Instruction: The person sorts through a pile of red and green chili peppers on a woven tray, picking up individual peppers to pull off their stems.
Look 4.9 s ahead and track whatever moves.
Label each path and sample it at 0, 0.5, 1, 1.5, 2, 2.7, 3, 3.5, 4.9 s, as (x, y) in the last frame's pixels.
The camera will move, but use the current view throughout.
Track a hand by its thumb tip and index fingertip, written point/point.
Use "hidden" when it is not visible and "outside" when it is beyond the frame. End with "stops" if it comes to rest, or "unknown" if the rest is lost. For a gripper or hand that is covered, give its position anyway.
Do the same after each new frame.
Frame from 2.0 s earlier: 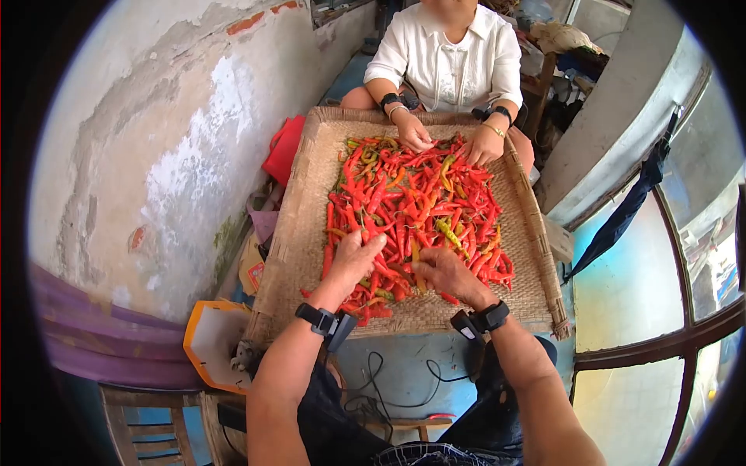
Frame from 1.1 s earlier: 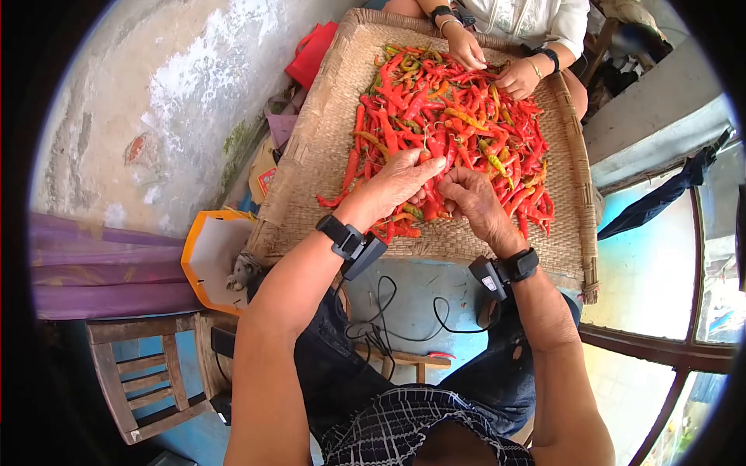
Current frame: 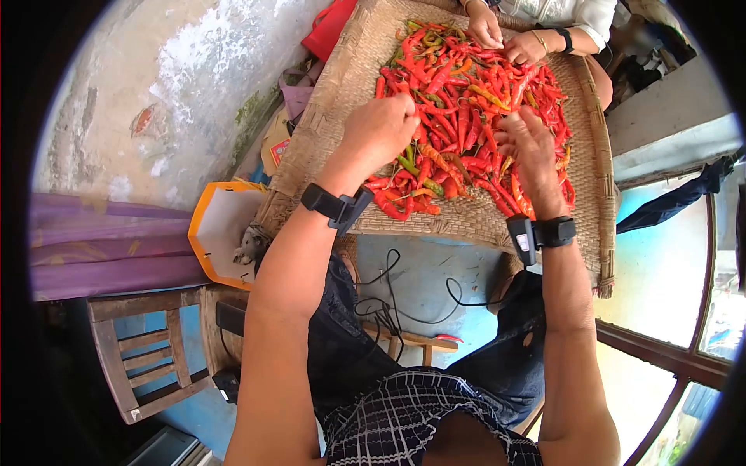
orange chili pepper: (441, 161) (449, 153) (541, 97) hidden hidden hidden hidden hidden hidden
yellow-green chili pepper: hidden hidden (432, 115) (428, 126) (445, 154) hidden hidden hidden hidden
left hand: (414, 120)/(406, 116) (418, 141)/(409, 141) (424, 98)/(432, 100) (411, 86)/(419, 88) (443, 105)/(447, 109) (412, 161)/(428, 152) (405, 163)/(416, 158) (414, 158)/(417, 157) (472, 165)/(460, 145)
right hand: (518, 111)/(508, 111) (462, 166)/(464, 163) (532, 110)/(523, 109) (483, 141)/(481, 152) (456, 156)/(452, 162) (445, 179)/(455, 170) (462, 158)/(465, 161) (483, 138)/(481, 129) (492, 120)/(476, 129)

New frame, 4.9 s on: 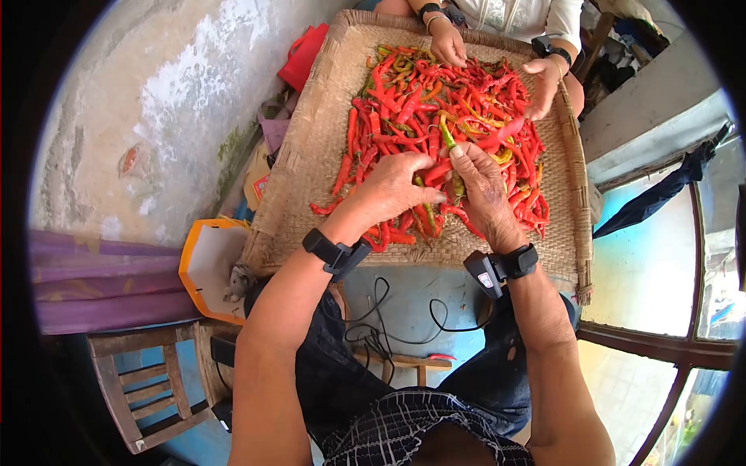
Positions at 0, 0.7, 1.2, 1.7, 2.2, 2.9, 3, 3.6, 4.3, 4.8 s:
long green chili pepper: (451, 151) (472, 112) (454, 120) (454, 120) (454, 120) (454, 120) (454, 120) (454, 120) hidden hidden
slender green chili pepper: (427, 207) (416, 186) (416, 201) (417, 194) (413, 155) (411, 182) (408, 168) (418, 178) (458, 98) (458, 98)
slender red chili pepper: (436, 172) (407, 132) (425, 145) (411, 137) (373, 109) hidden hidden hidden hidden hidden
small orange chili pepper: hidden hidden hidden hidden hidden hidden hidden hidden (406, 198) (417, 160)
left hand: (442, 194)/(429, 175) (419, 153)/(418, 159) (428, 170)/(427, 172) (423, 156)/(421, 160) (391, 135)/(391, 133) (409, 158)/(407, 156) (399, 149)/(399, 148) (418, 164)/(420, 163) (356, 189)/(360, 183) (372, 133)/(374, 127)
right hand: (457, 149)/(443, 159) (496, 127)/(488, 119) (442, 191)/(445, 197) (450, 161)/(446, 159) (471, 146)/(472, 128) (434, 199)/(438, 206) (439, 208)/(445, 214) (423, 188)/(422, 196) (419, 217)/(430, 211) (444, 178)/(442, 180)

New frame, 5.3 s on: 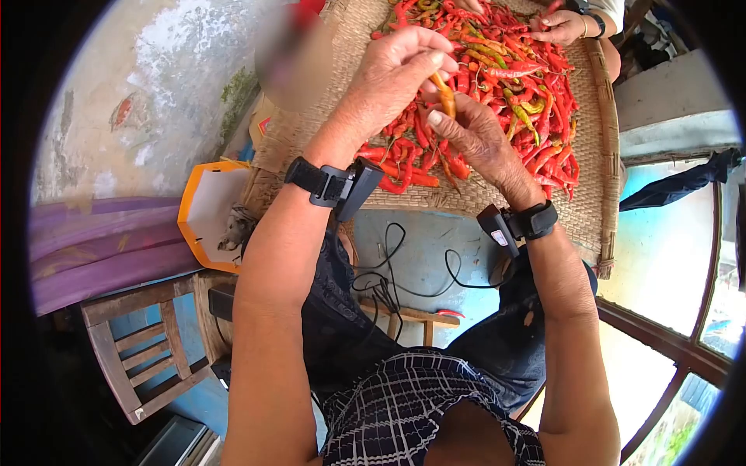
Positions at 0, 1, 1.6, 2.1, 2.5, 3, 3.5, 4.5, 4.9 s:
left hand: (439, 52)/(447, 47) (361, 129)/(361, 131) (447, 117)/(432, 120) (410, 146)/(405, 124) (445, 128)/(443, 113) (435, 91)/(435, 92) (447, 94)/(446, 96) (430, 92)/(430, 84) (401, 54)/(410, 50)
right hand: (430, 117)/(429, 109) (461, 136)/(456, 120) (433, 135)/(432, 139) (516, 86)/(503, 85) (450, 137)/(453, 107) (483, 103)/(486, 121) (509, 85)/(501, 78) (451, 151)/(455, 150) (486, 118)/(486, 123)

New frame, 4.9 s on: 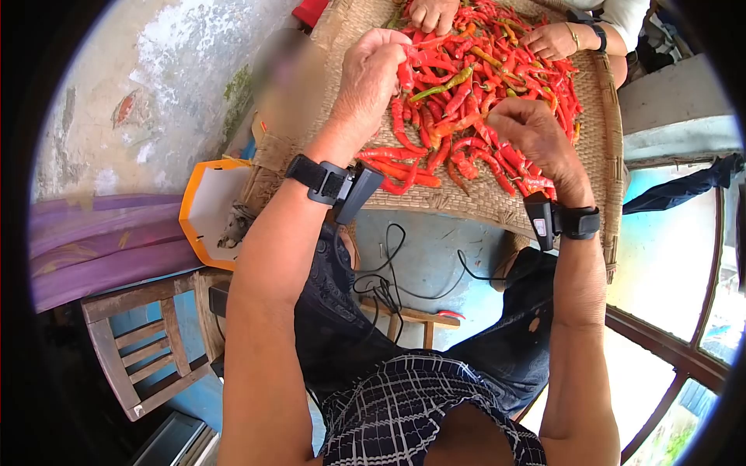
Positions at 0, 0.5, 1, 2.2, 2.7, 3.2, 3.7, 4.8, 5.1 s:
red chili pepper: (404, 73) (454, 103) hidden hidden hidden hidden hidden hidden hidden
left hand: (404, 53)/(414, 50) (451, 91)/(460, 95) (446, 125)/(435, 124) (450, 74)/(455, 74) (432, 87)/(427, 86) (431, 120)/(427, 103) (415, 87)/(414, 71) (388, 117)/(402, 116) (385, 116)/(396, 112)
right hand: (490, 119)/(490, 124) (462, 113)/(461, 86) (558, 74)/(541, 74) (449, 125)/(447, 113) (477, 105)/(467, 121) (468, 112)/(458, 115) (455, 137)/(453, 131) (544, 69)/(528, 72) (467, 141)/(460, 124)

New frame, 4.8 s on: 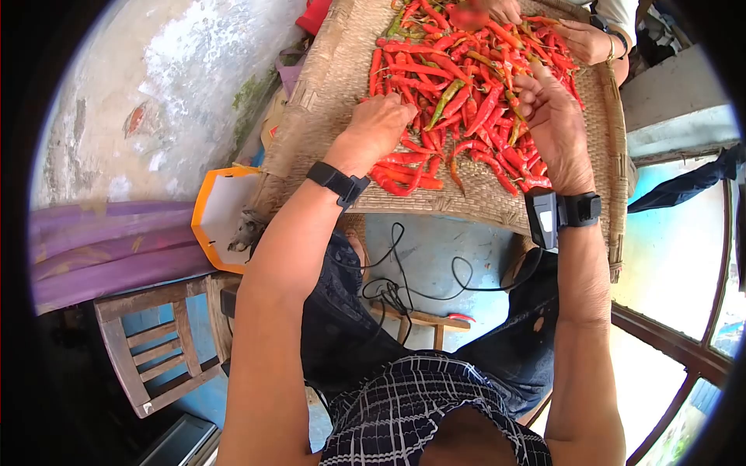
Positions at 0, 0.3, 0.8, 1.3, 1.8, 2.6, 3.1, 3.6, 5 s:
red chili pepper: hidden hidden hidden hidden (435, 132) (439, 140) (486, 109) hidden hidden
left hand: (390, 123)/(404, 121) (387, 122)/(397, 117) (387, 96)/(386, 86) (378, 127)/(386, 123) (433, 122)/(433, 120) (429, 141)/(426, 131) (398, 193)/(408, 169) (412, 163)/(413, 156) (400, 130)/(400, 120)
right hand: (537, 68)/(523, 72) (465, 143)/(458, 127) (451, 130)/(459, 135) (462, 148)/(458, 134) (434, 154)/(433, 143) (444, 158)/(443, 139) (498, 93)/(494, 84) (462, 140)/(458, 129) (468, 150)/(462, 139)

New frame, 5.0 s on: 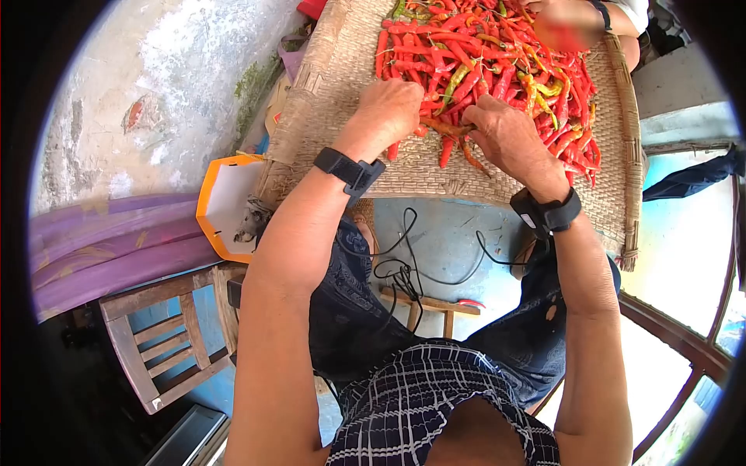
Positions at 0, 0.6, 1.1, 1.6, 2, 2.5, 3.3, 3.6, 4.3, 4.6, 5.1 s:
yellow-orange chili pepper: (444, 126) (521, 26) hidden hidden hidden hidden hidden hidden hidden hidden hidden
left hand: (409, 111)/(409, 102) (414, 78)/(400, 68) (414, 82)/(403, 75) (417, 96)/(412, 90) (417, 106)/(416, 97) (422, 117)/(425, 105) (422, 114)/(428, 113) stops
right hand: (481, 132)/(475, 120) (506, 86)/(511, 68) (441, 130)/(448, 111) (520, 95)/(506, 99) (567, 65)/(572, 61) (497, 117)/(498, 94) (506, 81)/(509, 63) (502, 105)/(491, 89) (570, 52)/(553, 56) (506, 146)/(512, 132) (565, 57)/(553, 54)

